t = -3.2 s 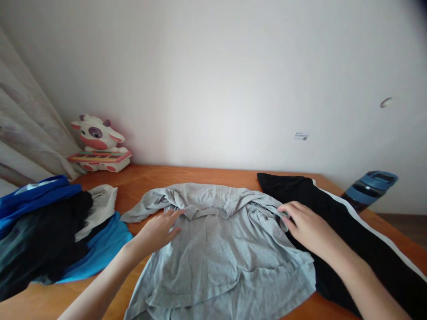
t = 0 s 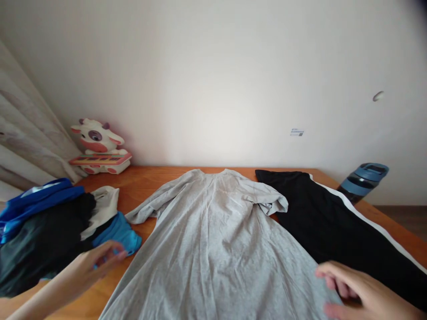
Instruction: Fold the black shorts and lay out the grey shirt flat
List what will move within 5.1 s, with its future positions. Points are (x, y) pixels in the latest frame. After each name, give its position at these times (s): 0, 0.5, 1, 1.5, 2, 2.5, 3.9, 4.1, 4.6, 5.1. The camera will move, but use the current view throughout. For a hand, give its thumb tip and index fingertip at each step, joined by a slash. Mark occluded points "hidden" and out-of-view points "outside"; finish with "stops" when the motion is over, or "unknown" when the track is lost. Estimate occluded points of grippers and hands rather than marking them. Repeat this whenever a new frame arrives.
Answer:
grey T-shirt: (212, 244) (206, 236) (206, 234) (206, 232) (212, 223) (215, 218) (207, 217) (206, 219) stops
left hand: (129, 245)/(130, 242) (142, 191)/(143, 189) (174, 201)/(170, 192) (208, 255)/(218, 234) (221, 198)/(222, 191) (218, 193)/(215, 187) (237, 204)/(236, 196) (241, 210)/(236, 196) (236, 204)/(235, 196) (216, 191)/(215, 189)
right hand: (304, 278)/(309, 269) (244, 209)/(247, 203) (274, 201)/(284, 204) (292, 173)/(292, 168) (287, 184)/(287, 189) (256, 195)/(261, 196) (263, 195)/(266, 196) (262, 193)/(270, 197) (251, 202)/(259, 206) (252, 212)/(258, 212)

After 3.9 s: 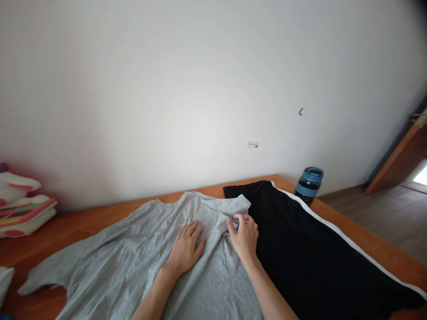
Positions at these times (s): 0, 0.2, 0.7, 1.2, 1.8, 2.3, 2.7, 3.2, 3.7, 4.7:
grey T-shirt: (170, 267) (170, 269) (171, 273) (169, 276) (172, 277) (170, 276) (170, 271) (172, 271) (168, 274) (166, 280)
left hand: (204, 239)/(204, 227) (209, 245)/(204, 226) (204, 239)/(203, 227) (178, 227)/(178, 223) (140, 231)/(143, 227) (194, 234)/(197, 226) (204, 244)/(204, 228) (207, 249)/(212, 245) (188, 227)/(187, 216) unknown
right hand: (231, 219)/(235, 218) (230, 216)/(239, 218) (219, 232)/(228, 236) (221, 245)/(228, 243) (233, 238)/(238, 245) (241, 240)/(243, 246) (235, 215)/(242, 222) (238, 200)/(241, 195) (200, 256)/(200, 234) (217, 234)/(219, 233)

